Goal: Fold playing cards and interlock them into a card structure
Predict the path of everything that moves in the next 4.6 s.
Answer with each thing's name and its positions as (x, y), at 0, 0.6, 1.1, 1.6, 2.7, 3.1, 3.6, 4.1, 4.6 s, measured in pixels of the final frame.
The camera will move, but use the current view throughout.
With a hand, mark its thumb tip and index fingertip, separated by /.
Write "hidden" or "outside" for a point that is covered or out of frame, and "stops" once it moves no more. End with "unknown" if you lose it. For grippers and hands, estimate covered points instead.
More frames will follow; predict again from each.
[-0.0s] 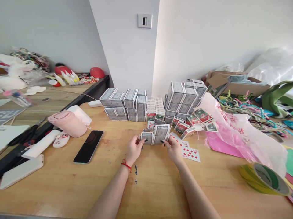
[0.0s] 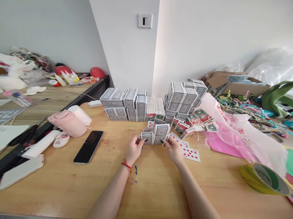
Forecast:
folded playing card structure: (155, 134) (158, 134) (161, 135) (159, 134) (156, 125) (161, 112) (160, 114) stops
left hand: (144, 140)/(142, 142) (152, 148)/(150, 149) (155, 151)/(156, 150) (155, 151)/(156, 149) (153, 139)/(147, 126) (156, 122)/(151, 107) (157, 127)/(156, 110) (157, 130)/(165, 112) (157, 132)/(169, 116)
right hand: (164, 141)/(166, 145) (163, 141)/(174, 129) (166, 139)/(182, 126) (166, 138)/(170, 128) (155, 132)/(173, 116) (167, 115)/(185, 108) (163, 120)/(178, 108) (161, 124)/(175, 107) (165, 120)/(175, 108)

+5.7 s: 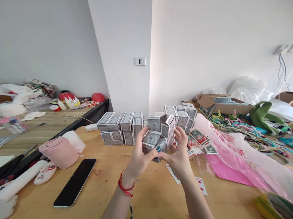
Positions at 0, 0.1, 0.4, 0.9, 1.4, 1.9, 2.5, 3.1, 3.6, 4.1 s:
folded playing card structure: (158, 137) (158, 137) (157, 136) (160, 131) (152, 136) stops
left hand: (156, 148)/(148, 128) (157, 148)/(147, 128) (157, 148)/(148, 129) (163, 152)/(149, 128) (149, 140)/(149, 136) (149, 140)/(150, 135) (152, 140)/(149, 130) (153, 141)/(152, 135) (152, 140)/(150, 136) (152, 141)/(151, 138)
right hand: (157, 152)/(176, 129) (158, 152)/(177, 128) (158, 152)/(175, 127) (165, 141)/(166, 132) (163, 144)/(165, 131) (162, 142)/(164, 132) (164, 140)/(162, 131) stops

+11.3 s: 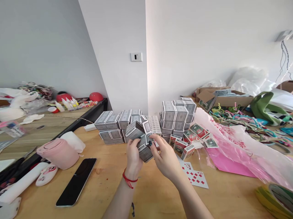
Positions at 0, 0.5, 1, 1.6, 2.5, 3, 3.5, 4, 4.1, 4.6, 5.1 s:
right hand: (153, 145)/(149, 138) (153, 145)/(148, 138) (152, 145)/(147, 136) (151, 146)/(147, 134) (151, 147)/(147, 136) (150, 147)/(146, 136) (149, 149)/(146, 135) (148, 143)/(147, 137) (147, 144)/(146, 139) (146, 146)/(141, 142) (148, 147)/(143, 141)

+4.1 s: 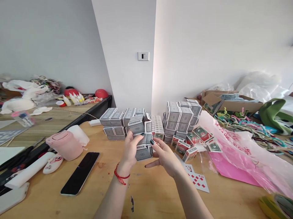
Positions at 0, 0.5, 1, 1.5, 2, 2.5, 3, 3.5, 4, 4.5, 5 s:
folded playing card structure: (142, 136) (142, 135) (143, 135) (143, 131) (143, 132) (146, 134) (153, 149) (151, 155) (152, 153) stops
left hand: (143, 135)/(142, 129) (144, 135)/(142, 128) (146, 137)/(143, 128) (148, 140)/(147, 127) (152, 142)/(152, 135) (153, 142)/(152, 133) (159, 151)/(156, 140) (150, 138)/(152, 140) (146, 135)/(148, 137) (147, 136)/(149, 138) (148, 136)/(151, 137)
right hand: (151, 142)/(149, 137) (150, 143)/(144, 140) (152, 145)/(146, 139) (151, 147)/(147, 138) (145, 151)/(151, 134) (149, 151)/(156, 130) (158, 144)/(161, 130) (156, 147)/(157, 132) (161, 143)/(159, 133) (163, 141)/(161, 135) (164, 140)/(163, 133)

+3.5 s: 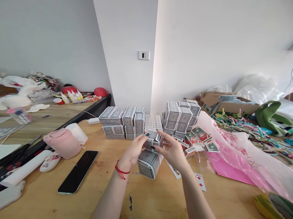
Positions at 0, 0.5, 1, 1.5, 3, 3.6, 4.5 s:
right hand: (156, 146)/(157, 131) (160, 142)/(159, 132) (163, 140)/(160, 135) (164, 139)/(162, 132) (161, 141)/(156, 140) (162, 142)/(156, 142) (161, 142)/(162, 140)

